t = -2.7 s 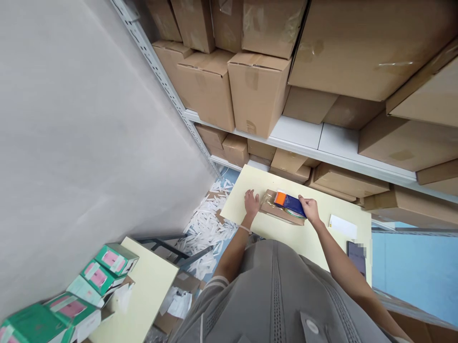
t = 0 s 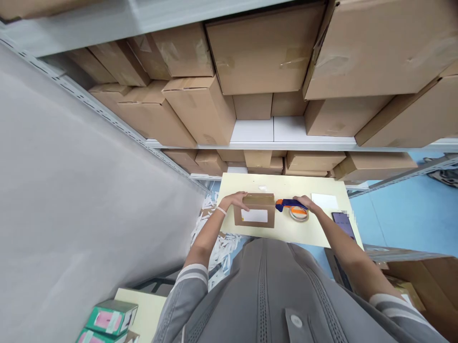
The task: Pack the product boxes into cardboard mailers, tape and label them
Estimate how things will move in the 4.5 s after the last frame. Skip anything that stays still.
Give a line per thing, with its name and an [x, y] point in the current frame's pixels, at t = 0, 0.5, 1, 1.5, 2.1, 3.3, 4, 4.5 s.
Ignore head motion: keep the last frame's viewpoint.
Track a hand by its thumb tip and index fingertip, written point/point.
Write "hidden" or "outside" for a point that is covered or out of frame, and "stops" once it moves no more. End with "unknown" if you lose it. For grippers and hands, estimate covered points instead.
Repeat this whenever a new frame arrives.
small brown cardboard box: [255, 210] [251, 217] [251, 218] [251, 218] [250, 217] [256, 202] [259, 196] [259, 196]
orange and blue tape dispenser: [293, 209] [287, 215] [281, 221] [283, 222] [282, 221] hidden [285, 212] [281, 211]
left hand: [248, 212]/[249, 195] [259, 214]/[256, 205] [269, 196]/[266, 196] [249, 191]/[245, 192] [254, 229]/[255, 207] [271, 214]/[274, 194] [278, 196]/[269, 180] [266, 226]/[269, 199]

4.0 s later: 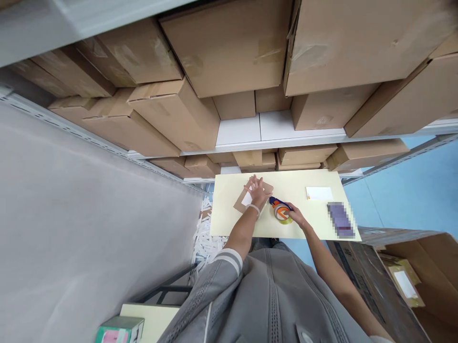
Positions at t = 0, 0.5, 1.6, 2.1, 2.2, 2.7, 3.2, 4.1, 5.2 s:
orange and blue tape dispenser: [281, 210] [277, 210] [278, 217] [274, 207] [274, 207] [272, 216] [276, 221] [280, 218] [290, 217]
left hand: [272, 195]/[262, 178] [263, 226]/[264, 198] [265, 217]/[263, 195] [253, 225]/[262, 201] stops
right hand: [286, 213]/[282, 205] [279, 213]/[278, 204] [282, 217]/[275, 207] [276, 208]/[271, 202] [275, 207]/[271, 202] [272, 214]/[271, 215] [278, 223]/[278, 212] [278, 214]/[277, 210] unknown

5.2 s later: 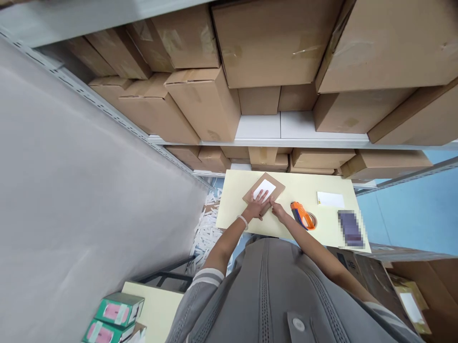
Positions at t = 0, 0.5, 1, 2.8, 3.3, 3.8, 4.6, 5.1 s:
small brown cardboard box: [264, 193] [265, 193] [263, 195] [263, 193] [258, 192] [253, 189] stops
left hand: [260, 221]/[272, 197] [261, 218]/[262, 194] [269, 213]/[250, 201] [243, 195]/[247, 194] [253, 199]/[244, 192] [248, 190]/[238, 187] [254, 193]/[250, 182] [260, 189]/[261, 175]

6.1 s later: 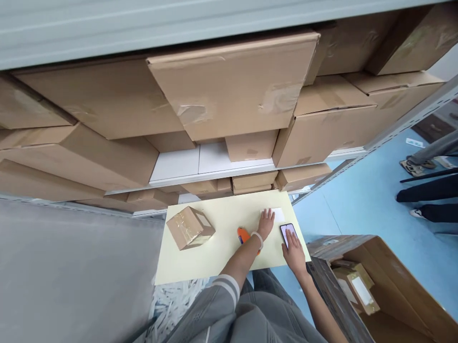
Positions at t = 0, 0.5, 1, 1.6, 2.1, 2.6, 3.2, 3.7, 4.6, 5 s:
white label with yellow corner mark: [276, 214] [273, 214] [254, 205] [251, 218] [252, 222] [241, 215] [215, 210] [174, 221] [162, 233] [167, 228]
left hand: [270, 223]/[274, 214] [267, 215]/[271, 218] [243, 214]/[248, 212] [236, 218]/[240, 208] [251, 218]/[251, 216] [237, 210]/[240, 212] [205, 203]/[206, 205] [148, 221]/[150, 222] [134, 232]/[138, 234] [151, 223]/[153, 223]
right hand: [285, 244]/[285, 229] [286, 234]/[285, 221] [266, 205]/[262, 204] [252, 210]/[252, 213] [256, 210]/[256, 214] [263, 203]/[264, 206] [238, 197]/[236, 196] [175, 221]/[183, 221] [156, 242]/[168, 238] [159, 242]/[168, 239]

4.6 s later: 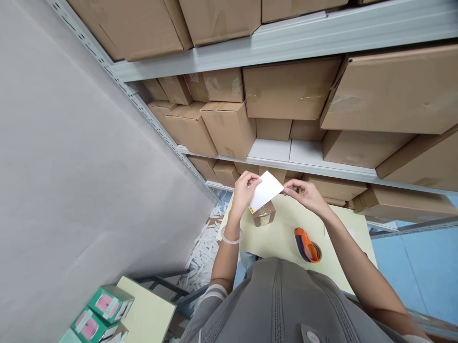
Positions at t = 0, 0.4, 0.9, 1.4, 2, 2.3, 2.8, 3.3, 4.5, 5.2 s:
white label with yellow corner mark: [266, 191] [268, 190] [275, 191] [276, 189] [275, 190] [275, 189] [272, 194] [232, 188] [156, 219] [257, 178]
left hand: [260, 180]/[261, 182] [265, 180]/[267, 181] [275, 187]/[283, 186] [276, 189]/[278, 190] [272, 193]/[279, 193] [273, 195]/[278, 194] [271, 192]/[272, 193] [218, 190]/[219, 193] [146, 227]/[152, 228] [247, 197]/[248, 191]
right hand: [284, 189]/[284, 193] [284, 191]/[283, 193] [280, 187]/[278, 189] [278, 191]/[276, 192] [277, 194]/[275, 196] [276, 194]/[275, 196] [277, 195]/[276, 198] [258, 183]/[258, 185] [190, 185]/[186, 181] [266, 175]/[268, 172]

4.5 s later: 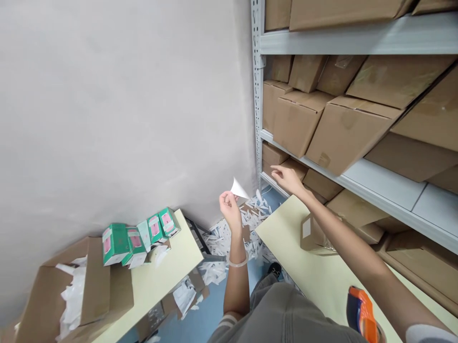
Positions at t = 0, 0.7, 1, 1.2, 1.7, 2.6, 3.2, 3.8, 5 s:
small brown cardboard box: [317, 234] [317, 234] [320, 233] [321, 237] [325, 238] [322, 239] [320, 240] [333, 246] [333, 245]
white label with yellow corner mark: [238, 190] [374, 212] [368, 232] [334, 227] [342, 229] [345, 224] [355, 241] [359, 236] [343, 241]
left hand: [231, 192]/[231, 194] [345, 224]/[348, 219] [316, 228]/[313, 222] [324, 239]/[321, 225] [324, 237]/[323, 225] unknown
right hand: [273, 174]/[269, 168] [396, 217]/[394, 213] [383, 238]/[379, 233] [351, 234]/[346, 231] [356, 232]/[354, 231] [363, 230]/[358, 229] [380, 247]/[373, 248] [382, 241]/[376, 241] [357, 246]/[365, 241]

